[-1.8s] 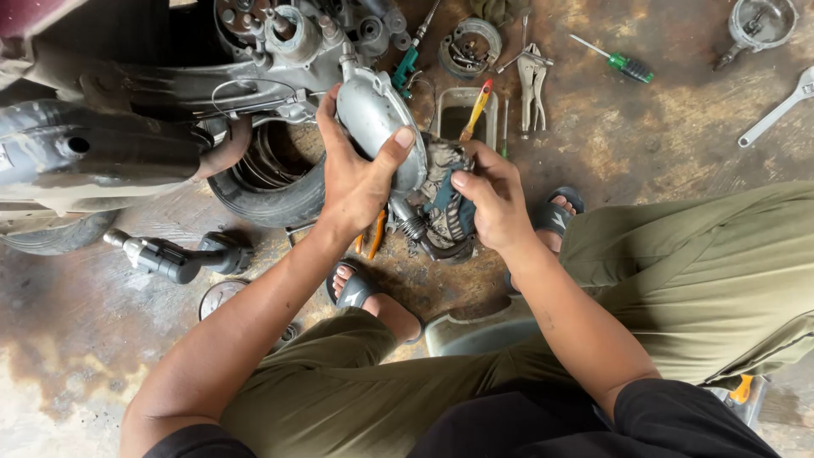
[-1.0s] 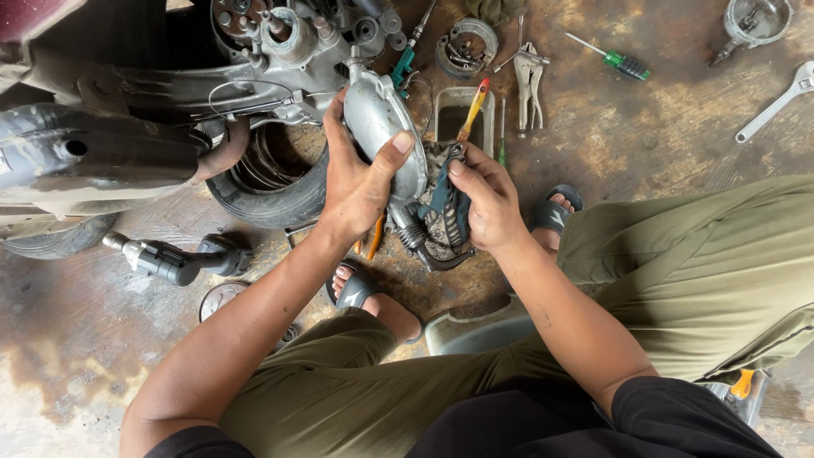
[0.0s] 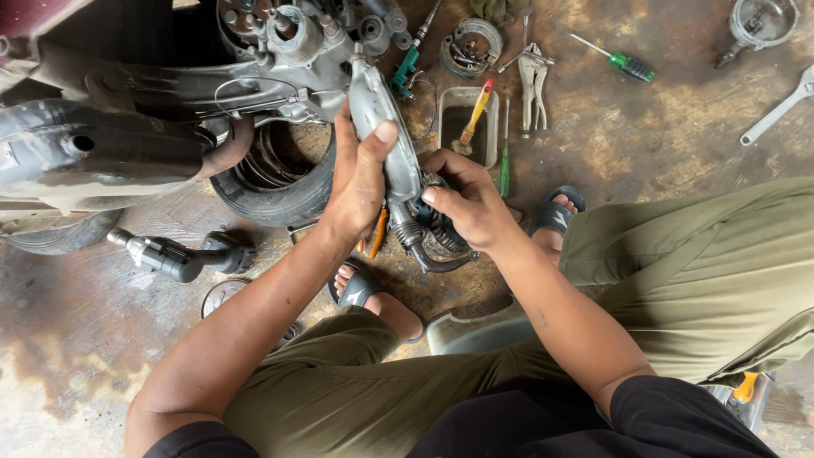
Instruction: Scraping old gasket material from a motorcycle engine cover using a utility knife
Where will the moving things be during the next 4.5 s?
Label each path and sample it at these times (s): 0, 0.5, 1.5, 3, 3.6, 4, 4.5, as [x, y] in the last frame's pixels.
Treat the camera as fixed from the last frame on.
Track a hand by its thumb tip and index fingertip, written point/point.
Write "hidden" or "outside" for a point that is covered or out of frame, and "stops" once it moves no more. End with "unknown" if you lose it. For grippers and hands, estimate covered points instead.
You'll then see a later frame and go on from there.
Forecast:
teal and beige patterned rag: [440, 223] [435, 219] [432, 217] [432, 213] stops
left hand: [385, 116]/[357, 93] [369, 113]/[349, 94] [374, 119]/[348, 88] [369, 121]/[343, 88] [355, 106]/[397, 112] [335, 97]/[393, 120] [354, 109]/[374, 97]
right hand: [425, 196]/[418, 180] [416, 191]/[427, 182] [417, 189]/[431, 186] [414, 186]/[431, 189] [421, 192]/[433, 187] [433, 190]/[434, 178] [417, 189]/[427, 174]

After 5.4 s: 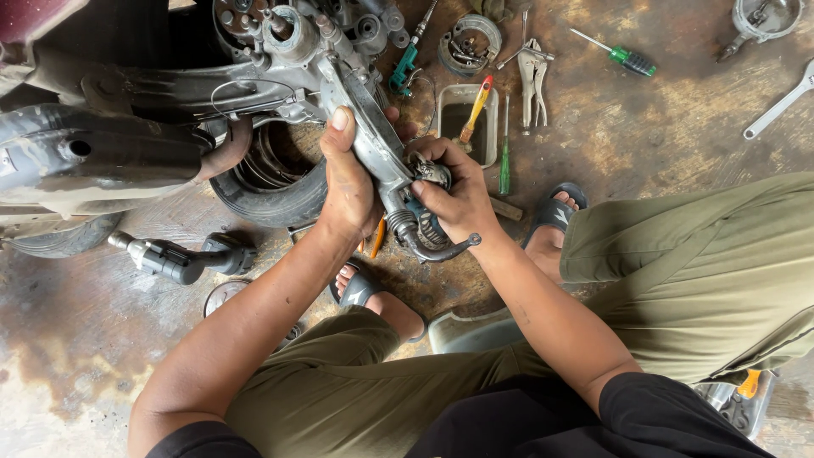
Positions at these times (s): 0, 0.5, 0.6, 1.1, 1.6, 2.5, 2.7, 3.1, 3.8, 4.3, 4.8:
silver engine cover with lever: [369, 130] [369, 129] [370, 129] [370, 128] [368, 131] [360, 113] [361, 121] [369, 131] [389, 152] [398, 184] [413, 196]
teal and beige patterned rag: hidden hidden hidden hidden [430, 207] [414, 258] [446, 228] [447, 239] [435, 205] [436, 148] [430, 128]
left hand: [340, 111]/[358, 98] [341, 111]/[355, 98] [340, 112]/[354, 96] [341, 112]/[363, 98] [333, 116]/[373, 99] [280, 129]/[330, 73] [284, 133]/[345, 83] [284, 136]/[347, 100] [317, 150]/[382, 134] [371, 191]/[416, 108] [395, 193]/[413, 132]
right hand: [415, 185]/[419, 169] [412, 184]/[417, 170] [412, 185]/[418, 171] [413, 185]/[418, 169] [462, 180]/[448, 151] [423, 240]/[421, 238] [414, 253]/[413, 249] [487, 242]/[493, 189] [472, 171]/[493, 130] [432, 133]/[440, 109] [434, 134]/[425, 129]

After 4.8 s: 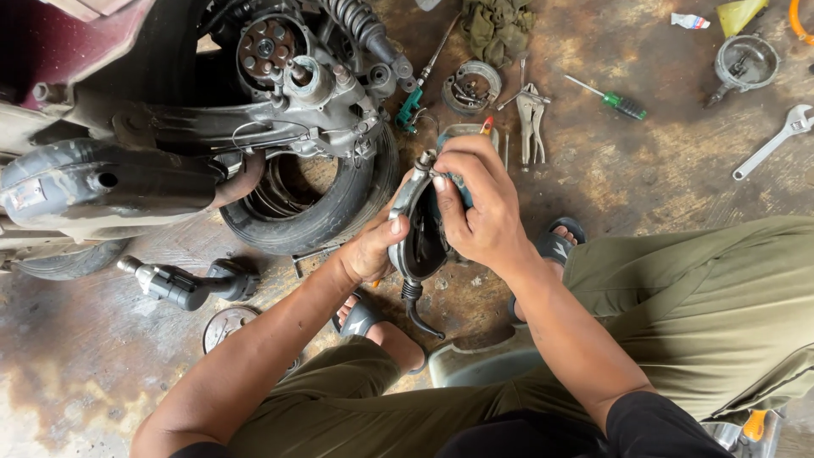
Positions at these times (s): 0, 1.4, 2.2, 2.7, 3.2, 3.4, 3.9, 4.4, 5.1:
silver engine cover with lever: [418, 226] [415, 233] [400, 227] [383, 190] [404, 198] [414, 203] [437, 222] [464, 235] [463, 239]
teal and beige patterned rag: hidden hidden [453, 253] [420, 272] [404, 293] stops
yellow and grey utility knife: hidden hidden [436, 264] [436, 264] [458, 246] [461, 220] [561, 116] [599, 151] [586, 174]
left hand: [402, 224]/[419, 166] [404, 238]/[424, 160] [381, 212]/[422, 161] [385, 187]/[384, 134] [407, 198]/[413, 142] [416, 196]/[423, 149] [398, 200]/[466, 170] [407, 198]/[470, 214] [401, 198]/[465, 212]
right hand: [442, 172]/[434, 167] [444, 179]/[445, 168] [477, 212]/[464, 213] [401, 247]/[397, 249] [472, 256]/[465, 238] [474, 228]/[470, 221] [572, 135]/[588, 105] [583, 157]/[578, 130] [516, 201]/[523, 166]

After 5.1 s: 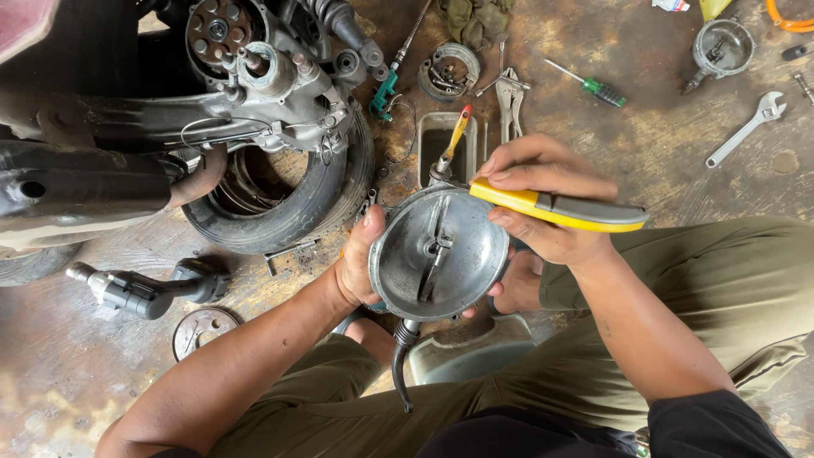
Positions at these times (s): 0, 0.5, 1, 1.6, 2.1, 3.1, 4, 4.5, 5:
yellow and grey utility knife: [555, 207] [545, 208] [545, 240] [542, 252] [543, 251] [556, 249] [566, 219] stops
left hand: [371, 212]/[441, 221] [382, 222]/[459, 228] [389, 243]/[456, 233] [390, 249]/[439, 250] [398, 247]/[444, 248] [401, 255]/[460, 213] [417, 248]/[435, 172] [418, 244]/[441, 174] [411, 237]/[454, 238]
right hand: [488, 219]/[494, 184] [488, 223]/[485, 180] [467, 225]/[489, 199] [463, 229]/[489, 214] [466, 217]/[496, 207] [469, 219]/[485, 201] [480, 195]/[489, 181] [482, 194]/[490, 180] [481, 208]/[486, 186]

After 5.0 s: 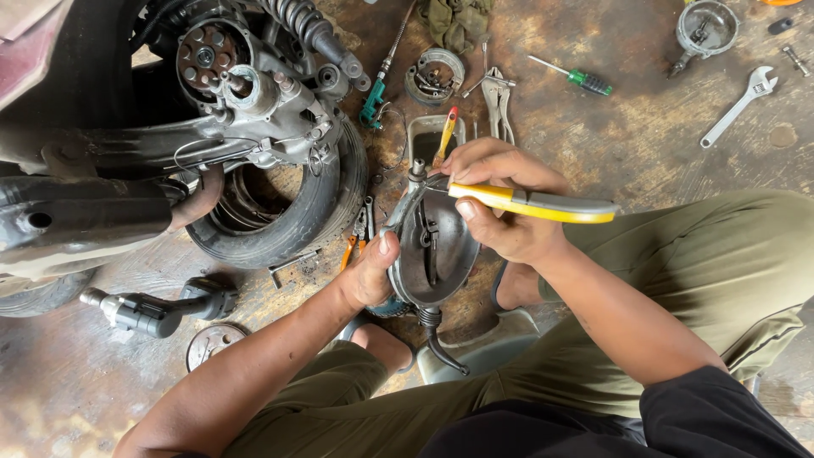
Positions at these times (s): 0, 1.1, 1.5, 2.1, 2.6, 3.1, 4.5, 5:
yellow and grey utility knife: [529, 204] [528, 172] [524, 173] [525, 169] [523, 171] [527, 188] [535, 177] [542, 181]
left hand: [398, 238]/[442, 236] [379, 233]/[440, 236] [384, 236]/[439, 239] [372, 235]/[443, 237] [375, 229]/[450, 236] [360, 227]/[436, 237] [375, 246]/[425, 235] [399, 266]/[434, 171]

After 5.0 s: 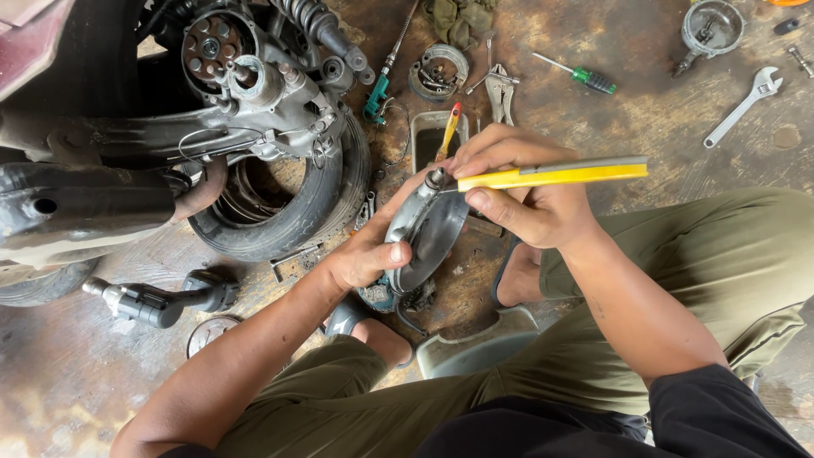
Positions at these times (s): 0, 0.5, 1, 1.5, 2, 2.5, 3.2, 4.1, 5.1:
silver engine cover with lever: [426, 234] [421, 225] [412, 206] [413, 206] [410, 206] [412, 211] [416, 214] [409, 204] [396, 199]
yellow and grey utility knife: [549, 174] [549, 184] [537, 191] [536, 186] [548, 186] [532, 158] [518, 146] [510, 163] [483, 194]
left hand: [404, 257]/[440, 165] [420, 261]/[434, 149] [423, 259]/[413, 138] [428, 258]/[414, 138] [424, 256]/[412, 135] [405, 240]/[420, 138] [404, 220]/[426, 145] [410, 207]/[410, 139] [388, 174]/[383, 134]
right hand: [472, 197]/[465, 177] [472, 209]/[471, 186] [461, 206]/[460, 182] [460, 202]/[458, 177] [466, 209]/[455, 188] [459, 187]/[461, 168] [452, 198]/[458, 173] [446, 196]/[446, 186] [439, 218]/[426, 195]

